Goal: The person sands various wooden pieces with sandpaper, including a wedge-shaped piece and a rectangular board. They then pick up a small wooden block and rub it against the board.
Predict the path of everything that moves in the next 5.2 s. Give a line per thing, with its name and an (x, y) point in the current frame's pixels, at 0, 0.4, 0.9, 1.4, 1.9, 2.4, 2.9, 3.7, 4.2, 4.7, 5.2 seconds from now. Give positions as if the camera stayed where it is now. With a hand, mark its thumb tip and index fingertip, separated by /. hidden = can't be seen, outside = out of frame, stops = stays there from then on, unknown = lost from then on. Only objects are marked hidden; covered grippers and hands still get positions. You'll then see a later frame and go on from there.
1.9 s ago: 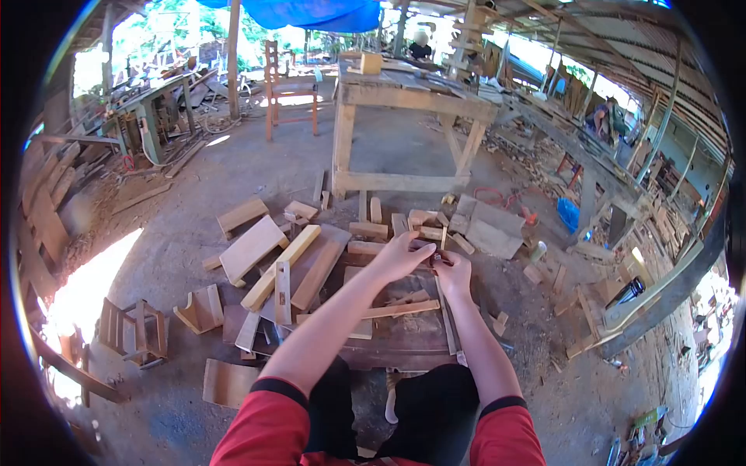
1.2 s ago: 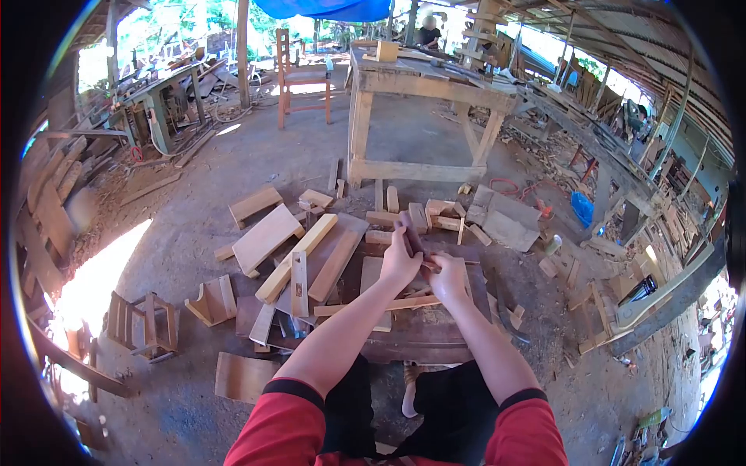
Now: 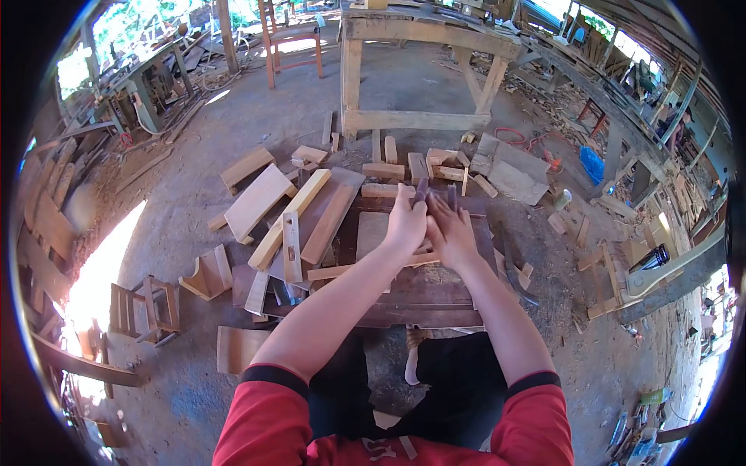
dark reddish-brown curled sandpaper: (429, 196) (430, 209) (430, 199) (462, 199) (457, 200) (479, 224) (475, 245) (465, 227) (432, 216) (459, 220) (485, 213)
small flat-topped wooden stool with drilled feet: (259, 202) (259, 202) (259, 202) (259, 202) (259, 202) (259, 202) (259, 202) (259, 202) (259, 202) (255, 200) (285, 197)
left hand: (420, 205)/(407, 188) (437, 210)/(429, 217) (431, 196)/(435, 212) (465, 205)/(450, 204) (453, 206)/(444, 220) (282, 245)/(295, 245) (237, 318)/(246, 320) (238, 234)/(245, 238) (243, 222)/(253, 226) (245, 209)/(247, 212) (250, 212)/(253, 213)
right hand: (423, 219)/(434, 194) (407, 242)/(422, 218) (448, 203)/(431, 200) (494, 186)/(475, 183) (481, 189)/(460, 192) (485, 205)/(491, 207) (466, 237)/(471, 240) (454, 228)/(460, 231) (427, 216)/(434, 217) (451, 218)/(454, 217) (481, 209)/(484, 209)

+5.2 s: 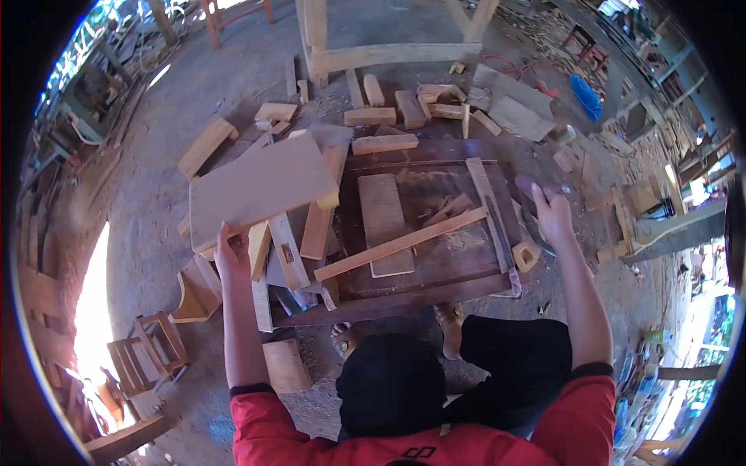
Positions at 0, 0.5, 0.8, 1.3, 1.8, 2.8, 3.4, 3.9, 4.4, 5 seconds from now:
dark reddish-brown curled sandpaper: (539, 190) (535, 194) (551, 184) (522, 164) (505, 170) (453, 235) (454, 234) (454, 238) (450, 234) (437, 220)
small flat-topped wooden stool with drilled feet: (262, 190) (409, 191) (454, 189) (488, 176) (465, 196) (404, 223) (400, 227) (401, 229) (392, 227) (389, 224)
left hand: (223, 226)/(226, 224) (378, 208)/(374, 204) (444, 209)/(433, 214) (492, 235)/(473, 237) (433, 192)/(438, 200) (363, 227)/(365, 227) (351, 234)/(354, 232) (358, 232)/(358, 232) (341, 236)/(345, 234) (347, 230)/(350, 232)
right hand: (536, 187)/(534, 183) (533, 196)/(524, 190) (548, 185)/(538, 182) (497, 167)/(532, 150) (478, 192)/(494, 149) (451, 233)/(448, 221) (449, 236)/(444, 223) (446, 245)/(442, 224) (444, 240)/(438, 223) (438, 223)/(426, 210)

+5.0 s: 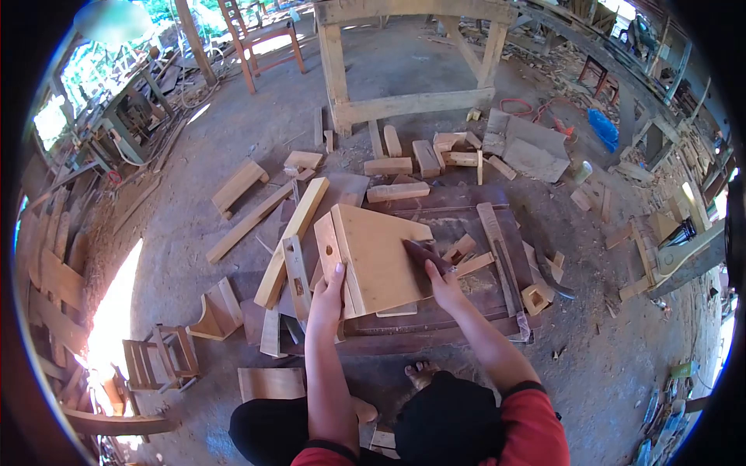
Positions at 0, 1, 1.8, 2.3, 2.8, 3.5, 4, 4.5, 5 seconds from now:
dark reddish-brown curled sandpaper: (425, 259) (443, 247) (446, 254) (440, 255) (390, 254) (409, 259) (389, 249) (432, 259) (455, 267)
left hand: (335, 262)/(344, 266) (344, 265)/(351, 265) (337, 260)/(346, 262) (329, 263)/(336, 262) (329, 262)/(337, 263) (319, 264)/(331, 260) (324, 264)/(335, 263) (322, 265)/(332, 263) (319, 266)/(328, 262)
right hand: (425, 261)/(417, 250) (440, 234)/(442, 248) (443, 251)/(439, 244) (433, 265)/(432, 250) (394, 270)/(391, 248) (413, 276)/(412, 257) (391, 269)/(389, 247) (431, 268)/(431, 252) (445, 280)/(444, 261)

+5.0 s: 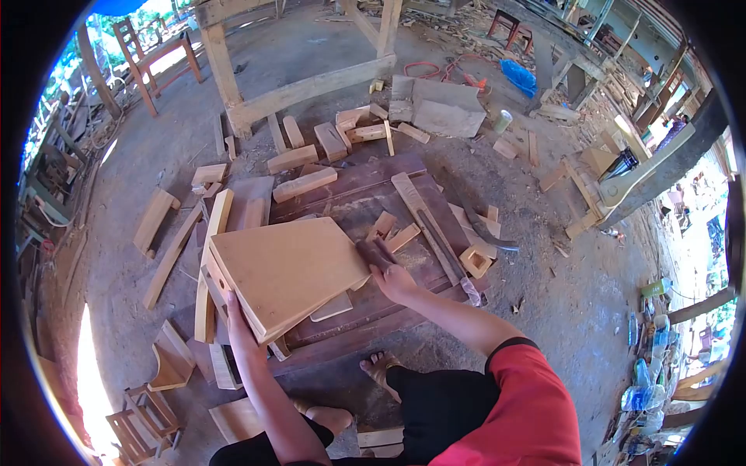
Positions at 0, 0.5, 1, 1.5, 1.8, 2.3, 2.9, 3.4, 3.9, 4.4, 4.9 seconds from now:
dark reddish-brown curled sandpaper: (375, 254) (315, 280) (311, 249) (367, 238) (284, 265) (328, 213) (315, 200) (360, 226) (359, 235) (301, 230) (296, 200)
small flat-topped wooden stool with drilled feet: (283, 274) (284, 273) (283, 272) (288, 273) (293, 276) (289, 261) (295, 239) (295, 252) (294, 258) stops
left hand: (227, 295)/(239, 285) (229, 294)/(244, 281) (233, 294)/(247, 284) (238, 295)/(252, 286) (243, 295)/(256, 289) (251, 275)/(260, 274) (265, 244)/(273, 249) (251, 260)/(261, 260) unknown
right hand: (368, 271)/(361, 250) (330, 302)/(320, 285) (316, 263)/(313, 248) (359, 236)/(361, 230) (300, 285)/(288, 267) (330, 228)/(330, 222) (317, 219)/(316, 209) (356, 224)/(360, 217) (359, 244)/(354, 230) (308, 256)/(301, 229) (303, 223)/(298, 212)

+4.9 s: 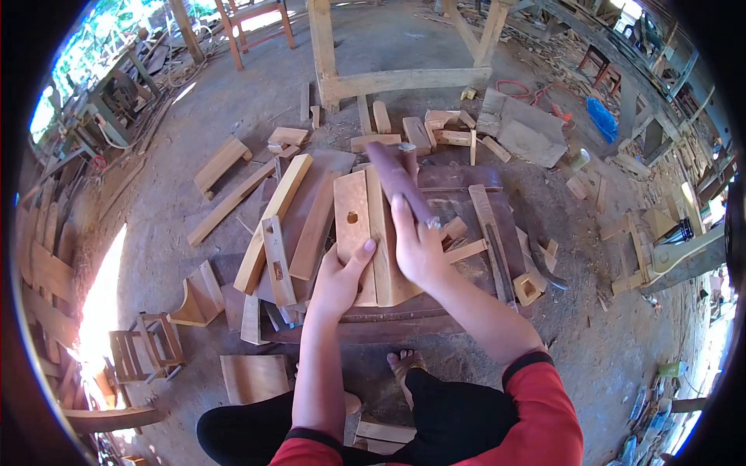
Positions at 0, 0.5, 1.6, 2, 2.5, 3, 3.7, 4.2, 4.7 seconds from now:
dark reddish-brown curled sandpaper: (399, 181) (419, 205) (431, 236) (436, 261) (410, 257) (396, 250) (404, 257) (398, 239) (425, 205)
small flat-topped wooden stool with drilled feet: (379, 239) (376, 229) (373, 226) (365, 230) (364, 235) (360, 239) (365, 242) (373, 237) (379, 238)
left hand: (369, 243)/(364, 242) (371, 230)/(367, 237) (367, 215)/(369, 227) (350, 224)/(354, 232) (329, 234)/(333, 240) (311, 241)/(322, 242) (331, 243)/(335, 245) (349, 239)/(348, 242) (360, 243)/(356, 243)
right hand: (402, 204)/(394, 193) (420, 217)/(416, 204) (429, 246)/(426, 229) (435, 270)/(428, 251) (420, 274)/(413, 253) (405, 268)/(400, 251) (408, 279)/(405, 259) (403, 265)/(397, 247) (427, 217)/(427, 209)

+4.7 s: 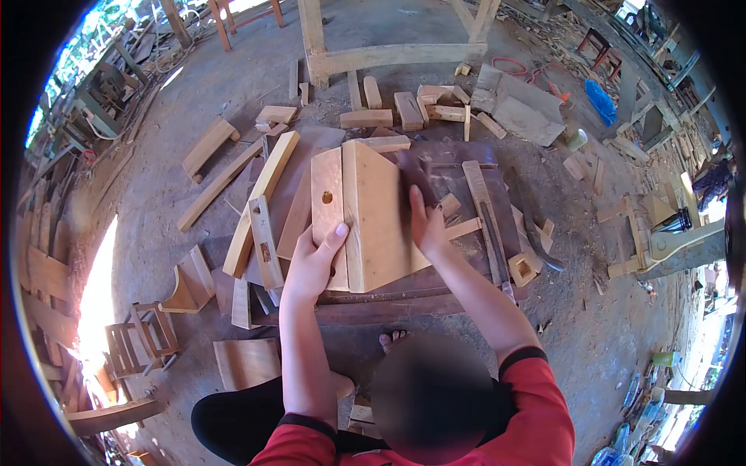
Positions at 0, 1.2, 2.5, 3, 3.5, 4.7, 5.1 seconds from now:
dark reddish-brown curled sandpaper: (415, 181) (421, 190) (393, 187) (425, 179) (445, 213) (428, 203) (371, 224)
small flat-topped wooden stool with drilled feet: (365, 217) (365, 219) (364, 221) (372, 227) (386, 235) (374, 231) (359, 232)
left hand: (343, 223)/(341, 222) (336, 227)/(337, 224) (324, 228)/(324, 227) (332, 236)/(328, 232) (345, 243)/(336, 235) (357, 241)/(353, 236) (345, 240)/(343, 236)
right hand: (417, 194)/(417, 186) (420, 202)/(421, 188) (391, 210)/(393, 179) (421, 192)/(420, 181) (442, 215)/(442, 210) (427, 206)/(425, 198) (378, 252)/(369, 221)

